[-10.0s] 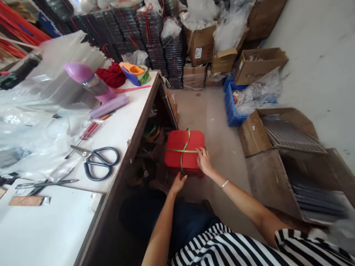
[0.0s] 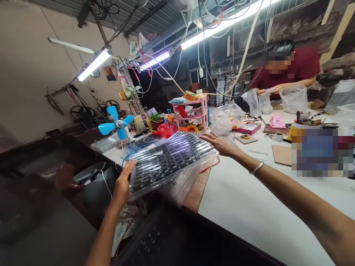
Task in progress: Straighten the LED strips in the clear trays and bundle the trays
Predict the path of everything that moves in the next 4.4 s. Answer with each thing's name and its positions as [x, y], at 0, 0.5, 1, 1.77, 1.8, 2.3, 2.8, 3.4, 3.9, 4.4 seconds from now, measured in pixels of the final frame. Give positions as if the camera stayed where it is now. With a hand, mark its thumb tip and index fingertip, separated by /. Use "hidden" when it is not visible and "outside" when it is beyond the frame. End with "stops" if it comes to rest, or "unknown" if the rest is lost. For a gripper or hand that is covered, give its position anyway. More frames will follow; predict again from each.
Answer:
clear tray of LED strips: [171, 159] [179, 140] [277, 207] [280, 206] stops
right hand: [210, 145]/[199, 138] [285, 158]/[269, 156] outside [352, 227]/[313, 201] [346, 223]/[309, 198] [302, 194]/[293, 192] [284, 185]/[287, 181] [287, 184]/[281, 180] [287, 209]/[278, 185] [293, 233]/[277, 205]

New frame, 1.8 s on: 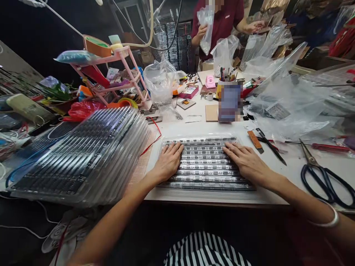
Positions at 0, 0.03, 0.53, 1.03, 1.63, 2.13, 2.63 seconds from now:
left hand: [178, 157]/[183, 147] [180, 155]/[184, 146] [183, 146]/[185, 142] [189, 147]/[187, 137] unknown
right hand: [241, 159]/[224, 149] [238, 157]/[222, 148] [219, 146]/[214, 146] [208, 144]/[211, 138] [210, 142]/[208, 139] [207, 166]/[202, 147] [210, 182]/[202, 164]

